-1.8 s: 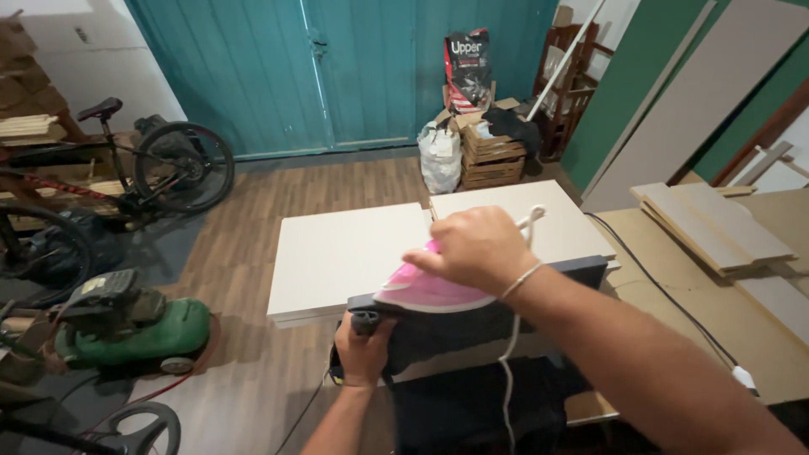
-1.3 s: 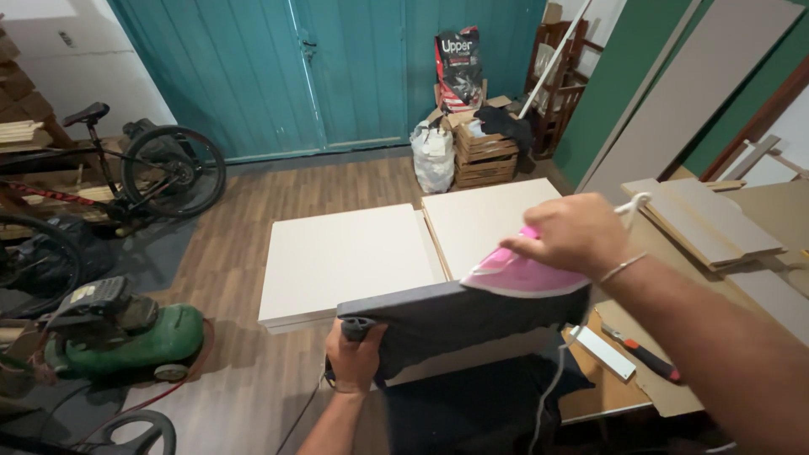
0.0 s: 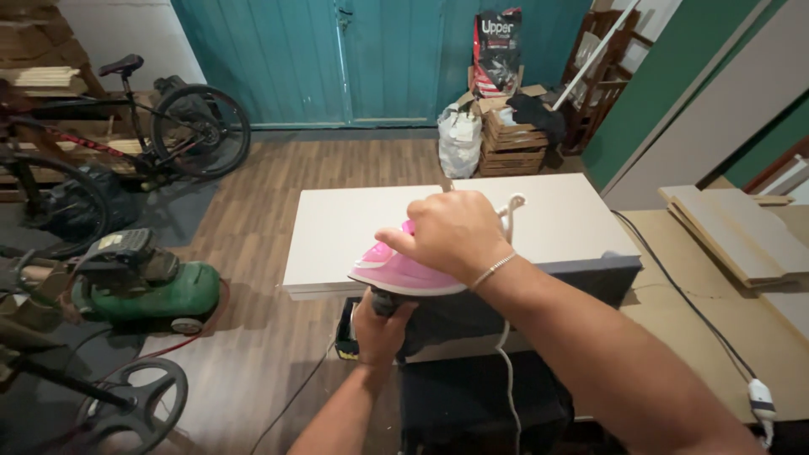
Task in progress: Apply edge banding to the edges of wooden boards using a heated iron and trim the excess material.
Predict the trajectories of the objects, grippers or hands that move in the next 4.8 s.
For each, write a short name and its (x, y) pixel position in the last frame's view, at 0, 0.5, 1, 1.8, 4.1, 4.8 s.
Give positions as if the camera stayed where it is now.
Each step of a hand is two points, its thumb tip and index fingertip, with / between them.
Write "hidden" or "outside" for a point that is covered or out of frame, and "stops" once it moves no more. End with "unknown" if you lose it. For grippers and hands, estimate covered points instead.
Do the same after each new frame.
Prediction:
pink and white clothes iron: (412, 267) (461, 269) (407, 280) (481, 272) (537, 265) (466, 269)
light laminated wooden board: (480, 344) (493, 347) (474, 354) (487, 348) (494, 332) (489, 344)
left hand: (416, 302)/(391, 302) (420, 300)/(391, 301) (417, 295)/(392, 303) (414, 298)/(389, 300) (358, 420)/(360, 394) (416, 309)/(401, 303)
right hand: (380, 235)/(422, 230) (431, 236)/(473, 236) (377, 246)/(420, 242) (449, 242)/(488, 238) (511, 233)/(555, 238) (432, 235)/(475, 239)

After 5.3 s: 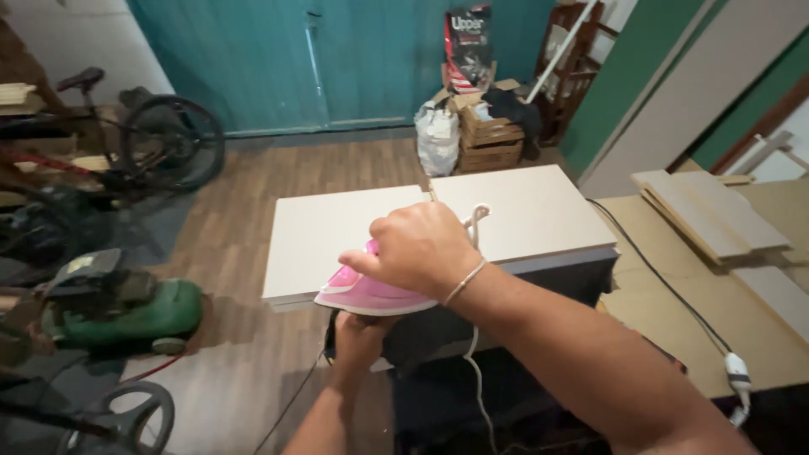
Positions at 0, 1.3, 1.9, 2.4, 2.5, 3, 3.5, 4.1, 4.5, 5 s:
pink and white clothes iron: (379, 287) (486, 257) (370, 282) (495, 261) (522, 255) (592, 241) (448, 265) (368, 285) (473, 264) (597, 246)
dark grey cloth: (455, 329) (465, 311) (441, 324) (459, 312) (463, 309) (471, 302) (464, 313) (438, 321) (466, 312) (475, 305)
light laminated wooden board: (480, 345) (477, 334) (458, 343) (479, 338) (481, 337) (485, 335) (471, 337) (454, 346) (480, 339) (485, 337)
left hand: (402, 308)/(386, 284) (397, 312)/(384, 306) (400, 306)/(390, 305) (394, 311)/(383, 305) (392, 310)/(382, 306) (391, 309)/(380, 303) (396, 311)/(382, 309) (398, 310)/(387, 300) (396, 313)/(379, 310) (392, 316)/(385, 310)
right hand: (344, 258)/(391, 248) (456, 226)/(499, 226) (336, 251)/(380, 242) (461, 231)/(509, 238) (490, 226)/(538, 236) (568, 212)/(603, 222) (421, 235)/(462, 231) (331, 257)/(375, 246) (442, 237)/(478, 229) (573, 215)/(613, 226)

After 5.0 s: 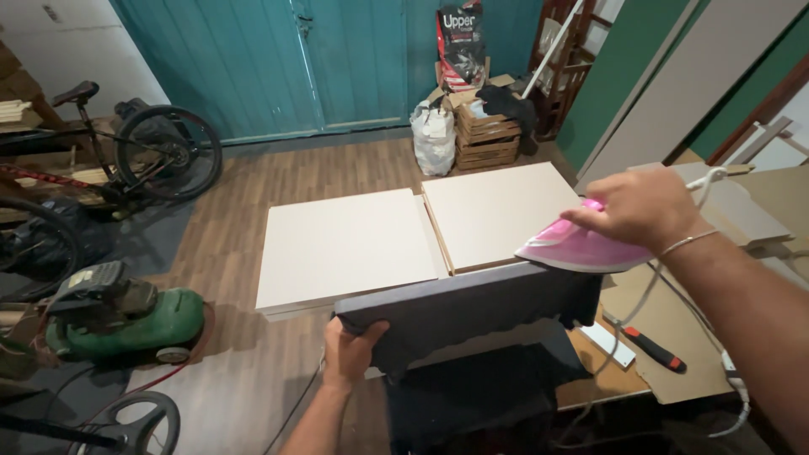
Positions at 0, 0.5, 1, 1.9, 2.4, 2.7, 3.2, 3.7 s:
pink and white clothes iron: (587, 246) (526, 260) (368, 292) (551, 251) (582, 247) (577, 249) (479, 264) (338, 296)
dark grey cloth: (465, 310) (458, 314) (450, 324) (456, 311) (459, 307) (467, 304) (453, 312) (436, 327)
light laminated wooden board: (474, 344) (469, 343) (457, 349) (472, 342) (474, 341) (478, 340) (461, 343) (437, 349)
right hand: (562, 216)/(602, 225) (500, 231)/(549, 241) (329, 264)/(379, 255) (519, 223)/(565, 227) (549, 217)/(596, 223) (552, 223)/(594, 227) (458, 235)/(503, 240) (315, 269)/(366, 259)

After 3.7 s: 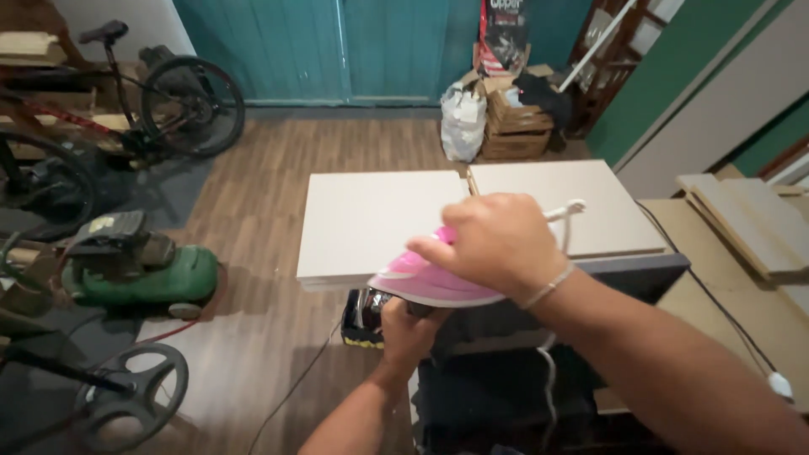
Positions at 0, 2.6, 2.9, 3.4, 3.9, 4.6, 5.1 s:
pink and white clothes iron: (440, 277) (749, 319) stops
dark grey cloth: (506, 318) (457, 315) (436, 328) (477, 316) (533, 298) (518, 299) (535, 298)
light laminated wooden board: (506, 341) (465, 322) (440, 334) (495, 337) (519, 330) (526, 325) (531, 319)
small white block: (643, 346) (643, 346) (643, 346) (643, 327) (642, 353) stops
left hand: (454, 304)/(436, 294) (376, 313)/(363, 314) (350, 324)/(324, 333) (386, 317)/(374, 312) (407, 317)/(394, 313) (415, 316)/(405, 307) (419, 317)/(409, 311)
right hand: (411, 244)/(458, 240) (738, 331)/(736, 348) (744, 331)/(759, 336) (640, 337)/(641, 340) (697, 269)/(671, 270) (655, 278)/(623, 293) (735, 293)/(699, 266)

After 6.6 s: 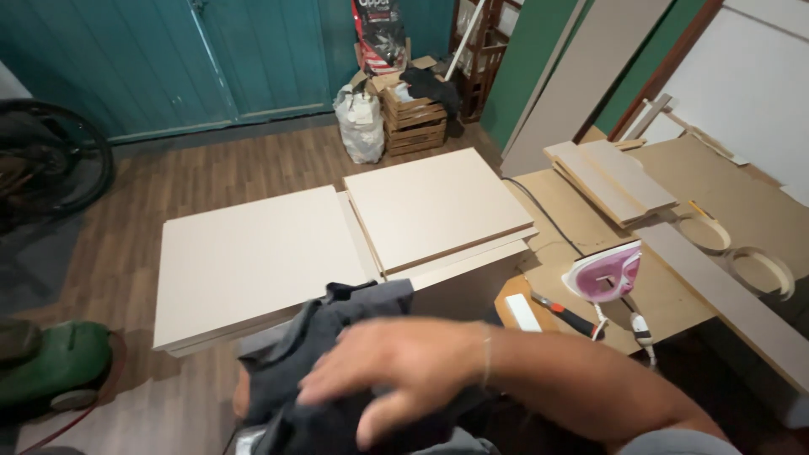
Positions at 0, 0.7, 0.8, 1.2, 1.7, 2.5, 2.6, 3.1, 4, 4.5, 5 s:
dark grey cloth: (316, 348) (340, 339) (342, 337) (177, 408) (348, 430) hidden hidden hidden hidden hidden hidden
light laminated wooden board: (449, 301) (421, 326) (418, 325) (383, 325) (384, 325) (389, 319) (389, 319) (394, 318) (387, 329) stops
small white block: (523, 313) (523, 313) (523, 313) (523, 313) (523, 313) (523, 313) (523, 313) (529, 317) (461, 292) (426, 283) (334, 316)
left hand: (288, 367)/(264, 356) (378, 334)/(380, 334) (372, 329)/(370, 316) (76, 443)/(100, 414) (394, 436)/(388, 417) (267, 396)/(206, 371) (266, 383)/(237, 341) (281, 358)/(271, 353) (299, 357)/(295, 348) (308, 357)/(302, 348) (321, 348)/(296, 349)
right hand: (366, 443)/(307, 401) (421, 310)/(402, 267) (421, 307)/(400, 266) (420, 307)/(411, 263) (446, 298)/(450, 282) (487, 272)/(483, 245) (540, 245)/(536, 236) (526, 309)/(527, 296) (470, 318)/(446, 276) (426, 322)/(395, 263) (338, 348)/(313, 297)

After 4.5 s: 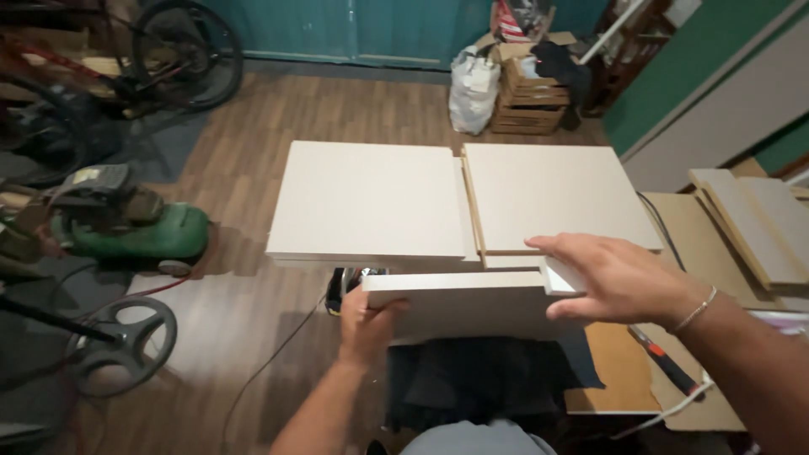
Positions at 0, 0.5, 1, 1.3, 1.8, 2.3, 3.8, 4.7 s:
light laminated wooden board: (487, 305) (493, 303) (512, 300) (520, 302) (545, 292) (551, 294) (490, 306) (520, 303)
small white block: (561, 277) (456, 277) (384, 273) (374, 279) (400, 278) (422, 287) (591, 266) (389, 275)
left hand: (406, 304)/(402, 295) (427, 301)/(403, 294) (416, 300)/(397, 298) (421, 301)/(394, 308) (422, 308)/(400, 305) (414, 311)/(398, 303) (411, 307)/(397, 297) (417, 299)/(398, 294)
right hand: (548, 316)/(529, 245) (451, 309)/(438, 252) (380, 308)/(377, 255) (369, 313)/(369, 261) (385, 315)/(380, 258) (413, 328)/(414, 261) (587, 314)/(563, 246) (385, 328)/(376, 257)

